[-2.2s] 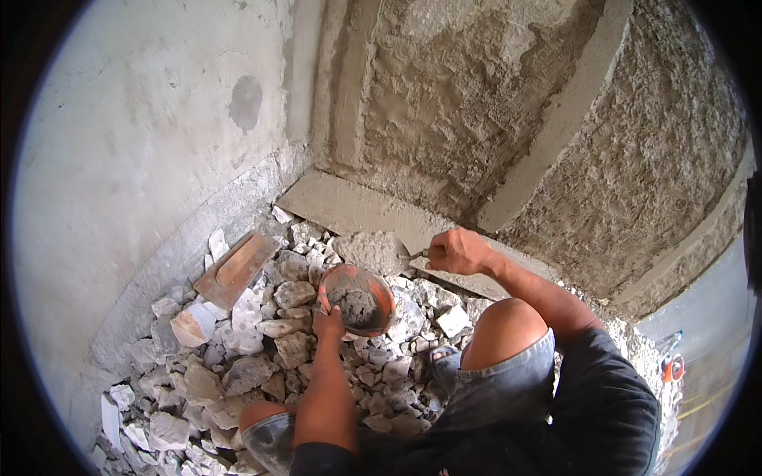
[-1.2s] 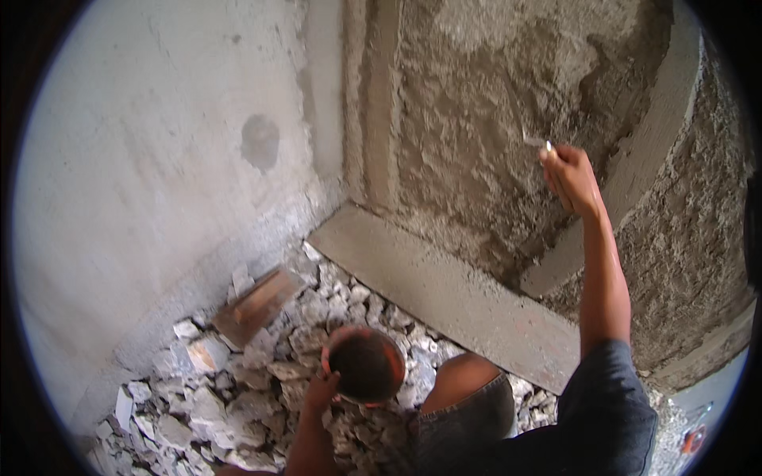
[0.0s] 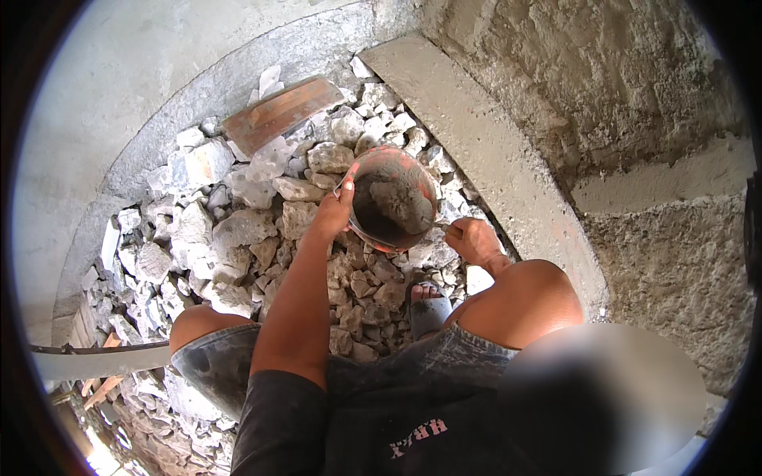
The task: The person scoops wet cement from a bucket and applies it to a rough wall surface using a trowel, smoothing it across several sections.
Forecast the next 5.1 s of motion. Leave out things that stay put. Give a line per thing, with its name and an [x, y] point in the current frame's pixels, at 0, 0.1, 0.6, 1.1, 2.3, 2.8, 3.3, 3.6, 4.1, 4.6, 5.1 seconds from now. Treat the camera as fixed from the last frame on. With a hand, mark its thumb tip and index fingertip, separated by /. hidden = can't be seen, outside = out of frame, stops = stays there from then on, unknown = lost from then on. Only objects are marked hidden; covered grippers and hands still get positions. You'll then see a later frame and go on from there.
orange plastic bucket: [392, 199] [387, 200] [391, 204] [376, 201] [407, 208] [390, 200] [371, 182] [222, 208] hidden hidden hidden
metal trowel with wooden handle: [416, 213] [409, 211] [423, 168] hidden [421, 218] [407, 205] [452, 137] hidden hidden hidden hidden
left hand: [354, 179]/[352, 188] [350, 181]/[348, 192] [347, 180]/[351, 169] [337, 187]/[336, 193] [397, 197]/[390, 191] [347, 178]/[345, 184] [313, 172]/[324, 166] [166, 251]/[160, 223] unknown
right hand: [449, 239]/[456, 237] [448, 237]/[454, 234] [471, 198]/[479, 195] outside [450, 226]/[453, 223] [444, 230]/[452, 229] [509, 185]/[520, 186] unknown

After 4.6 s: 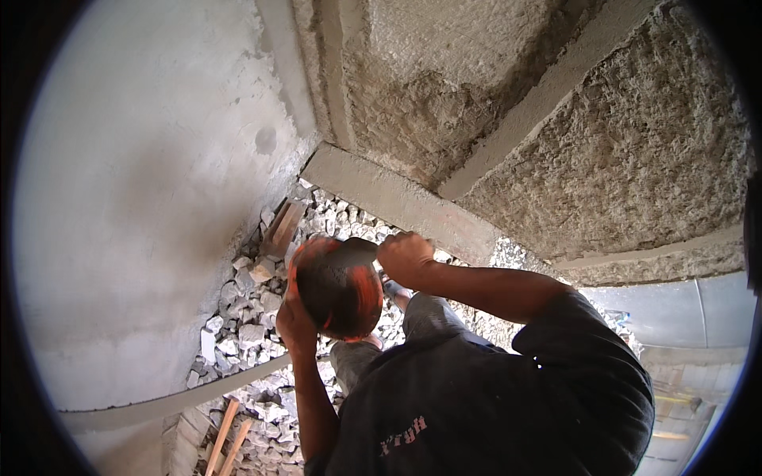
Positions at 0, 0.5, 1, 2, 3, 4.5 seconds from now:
orange plastic bucket: [337, 289] [302, 303] [268, 299] [344, 313] [309, 309] [297, 341]
metal trowel with wooden handle: [356, 252] [340, 279] [301, 304] [520, 45] [335, 278] [331, 255]
left hand: [288, 292]/[301, 298] [273, 290]/[282, 301] [225, 315]/[241, 304] [296, 355]/[309, 355] [267, 306]/[280, 316] [264, 397]/[284, 395]
right hand: [393, 266]/[396, 261] [376, 284]/[382, 280] [349, 319]/[361, 309] [544, 64]/[546, 74] [368, 266]/[377, 257] [387, 244]/[391, 241]

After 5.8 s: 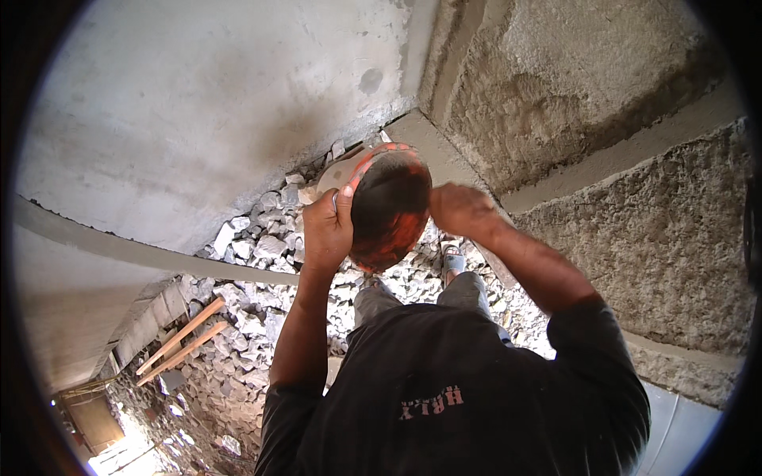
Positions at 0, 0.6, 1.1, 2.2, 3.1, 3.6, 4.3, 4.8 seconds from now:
orange plastic bucket: [382, 206] [350, 195] [352, 199] [405, 192] [396, 174] [372, 170] [363, 180] [332, 245]
metal trowel with wooden handle: [407, 200] [362, 228] [369, 217] [446, 177] [424, 158] [383, 204] [382, 188] [440, 120]
left hand: [345, 189]/[346, 201] [307, 184]/[313, 201] [283, 216]/[301, 229] [354, 182]/[357, 203] [374, 152]/[365, 171] [323, 167]/[334, 178] [289, 200]/[307, 215] [283, 286]/[289, 283]
right hand: [434, 209]/[440, 211] [398, 245]/[410, 257] [412, 233]/[426, 232] [484, 196]/[482, 191] [452, 165]/[454, 169] [415, 225]/[424, 234] [421, 206]/[430, 205] [481, 139]/[475, 141]

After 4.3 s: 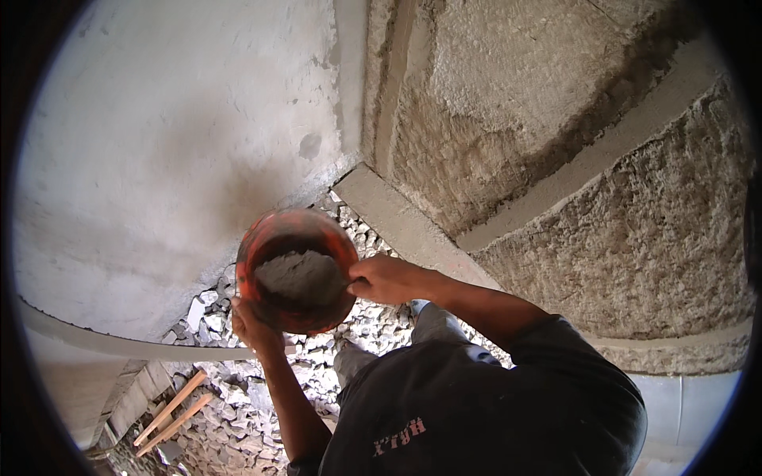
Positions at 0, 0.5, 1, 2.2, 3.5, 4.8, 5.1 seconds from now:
orange plastic bucket: [298, 270] [285, 329] [324, 277] [289, 290] [237, 300] [256, 277] [248, 273]
metal trowel with wooden handle: [314, 278] [366, 195] [454, 164] [324, 255] [292, 280] [285, 268] [275, 284]
left hand: [234, 298]/[252, 310] [244, 374]/[251, 368] [271, 295]/[286, 298] [266, 274]/[267, 293] [195, 344]/[205, 337] [199, 271]/[212, 290] [194, 278]/[212, 292]
right hand: [353, 291]/[363, 287] [410, 206]/[406, 207] [491, 202]/[491, 203] [350, 267]/[355, 265] [339, 273]/[349, 273] [329, 300]/[325, 289] [318, 301]/[307, 287]

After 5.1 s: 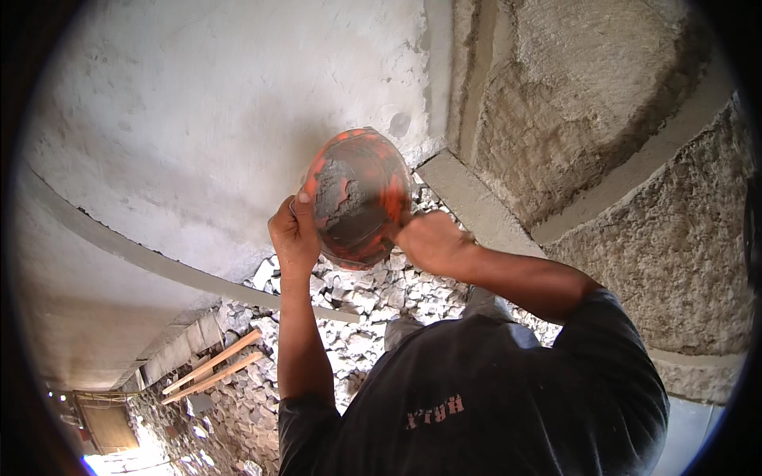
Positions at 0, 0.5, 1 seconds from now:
orange plastic bucket: [356, 198] [399, 176] [404, 175]
metal trowel with wooden handle: [373, 220] [398, 175] [411, 178]
left hand: [302, 193]/[313, 214] [350, 168]/[352, 193] [355, 175]/[353, 197]
right hand: [412, 240]/[403, 228] [433, 213]/[435, 214] [443, 203]/[441, 200]

